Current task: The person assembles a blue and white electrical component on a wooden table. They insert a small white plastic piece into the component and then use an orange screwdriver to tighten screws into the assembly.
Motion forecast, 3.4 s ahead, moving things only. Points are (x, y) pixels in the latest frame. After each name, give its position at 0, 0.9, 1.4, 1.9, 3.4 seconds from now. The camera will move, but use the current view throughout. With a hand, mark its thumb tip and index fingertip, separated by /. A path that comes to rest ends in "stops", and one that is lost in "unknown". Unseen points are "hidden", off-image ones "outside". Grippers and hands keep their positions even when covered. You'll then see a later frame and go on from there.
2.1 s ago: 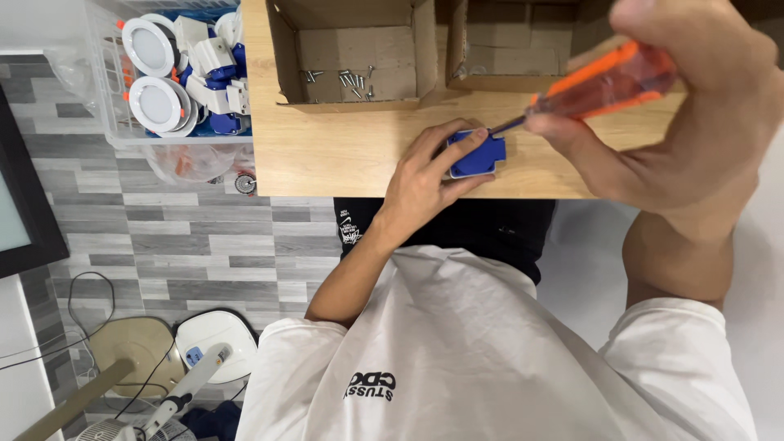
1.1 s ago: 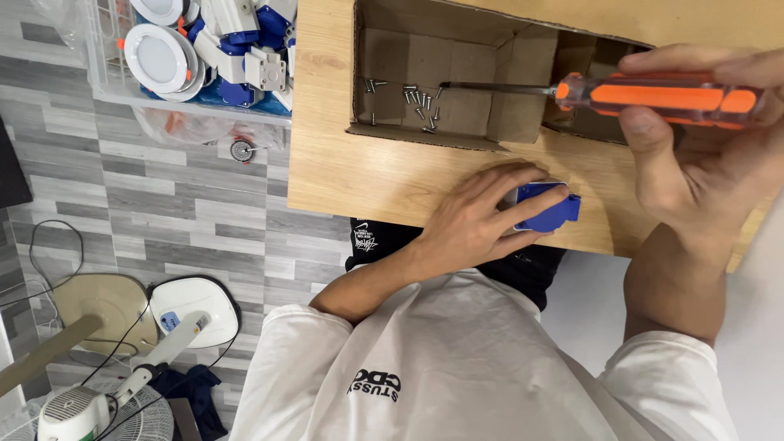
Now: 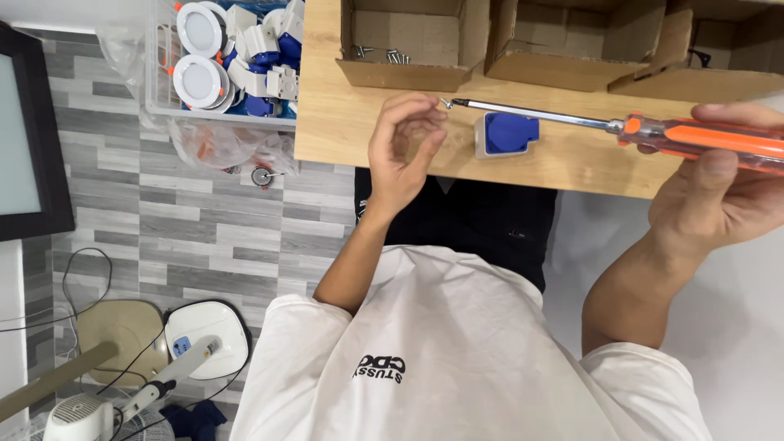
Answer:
orange-handled screwdriver: (637, 130) (639, 205) (645, 202) (691, 166) (623, 111)
small silver screw: (446, 104) (449, 154) (464, 168) (513, 177) (524, 147)
left hand: (442, 131)/(431, 107) (458, 171)/(463, 167) (473, 183)/(474, 177) (521, 198)/(517, 162) (486, 163)/(528, 122)
right hand: (723, 150)/(727, 122) (726, 239)/outside (724, 217)/outside outside/(775, 116) (601, 114)/(659, 115)

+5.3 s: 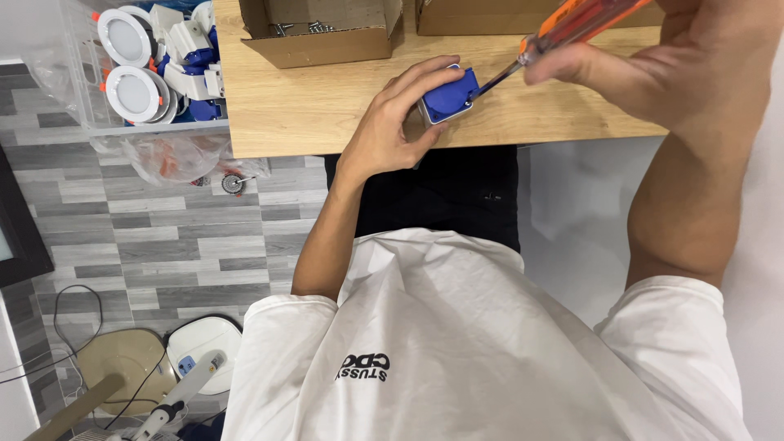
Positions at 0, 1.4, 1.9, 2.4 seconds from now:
right hand: (516, 64)/(577, 24) (557, 63)/(571, 16) unknown

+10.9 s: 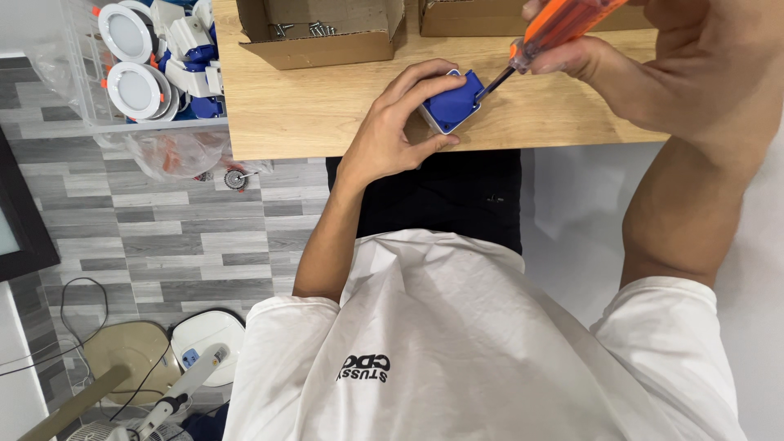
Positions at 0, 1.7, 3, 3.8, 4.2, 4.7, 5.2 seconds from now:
orange-handled screwdriver: (541, 37) outside outside (569, 153) (579, 203) (592, 183) (587, 141)
blue and white electrical socket: (452, 102) (454, 105) (456, 102) (446, 121) stops
small silver screw: hidden hidden outside (363, 145) (379, 183) (390, 170) (407, 163)
left hand: (463, 139)/(463, 81) (466, 138)/(456, 85) (472, 144)/(460, 82) (383, 140)/(358, 125) (390, 162)/(380, 162) (401, 157)/(388, 164) (413, 155)/(407, 159)
right hand: (521, 56)/(561, 32) outside outside (656, 175)/(740, 146) (661, 230)/(752, 212) (680, 210)/(770, 188) (682, 149)/(748, 100)

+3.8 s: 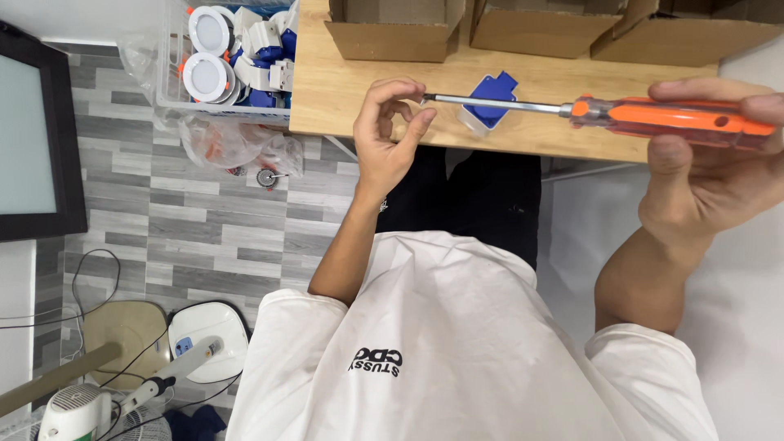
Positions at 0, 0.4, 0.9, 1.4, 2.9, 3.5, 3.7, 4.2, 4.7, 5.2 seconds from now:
orange-handled screwdriver: (598, 113) (604, 154) (617, 143) (614, 115) (614, 64) (606, 63) (604, 68) stops
small silver screw: (419, 97) (427, 130) (438, 123) (451, 126) (511, 108) stops
left hand: (431, 109)/(413, 90) (435, 127)/(427, 124) (445, 125)/(434, 126) (455, 127)/(449, 128) (492, 129)/(513, 90) (493, 134)/(514, 90) stops
right hand: (674, 131)/(747, 100) (676, 177)/(757, 156) (694, 165)/(773, 140) (698, 123)/(755, 74) (645, 59)/(699, 19) (600, 78)/(647, 29) (578, 90)/(669, 23) (580, 86)/(647, 30) (596, 87)/(649, 24) (604, 84)/(626, 4)

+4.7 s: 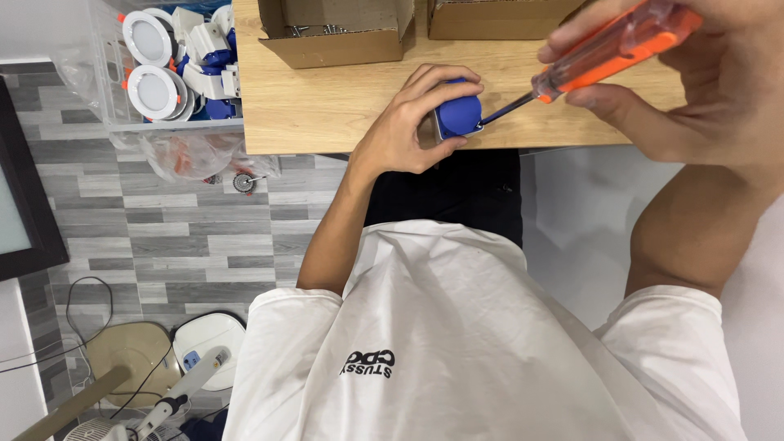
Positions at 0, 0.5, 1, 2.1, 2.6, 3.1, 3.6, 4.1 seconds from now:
orange-handled screwdriver: (570, 74) (575, 75) (569, 84) (565, 90) (563, 90) (564, 87) (562, 92) (559, 86)
right hand: (572, 94)/(627, 25) (580, 92)/(598, 3) (558, 122)/outside (529, 109)/(620, 2) (564, 117)/(604, 8) (559, 98)/outside (531, 128)/(598, 5) (518, 109)/(598, 4)

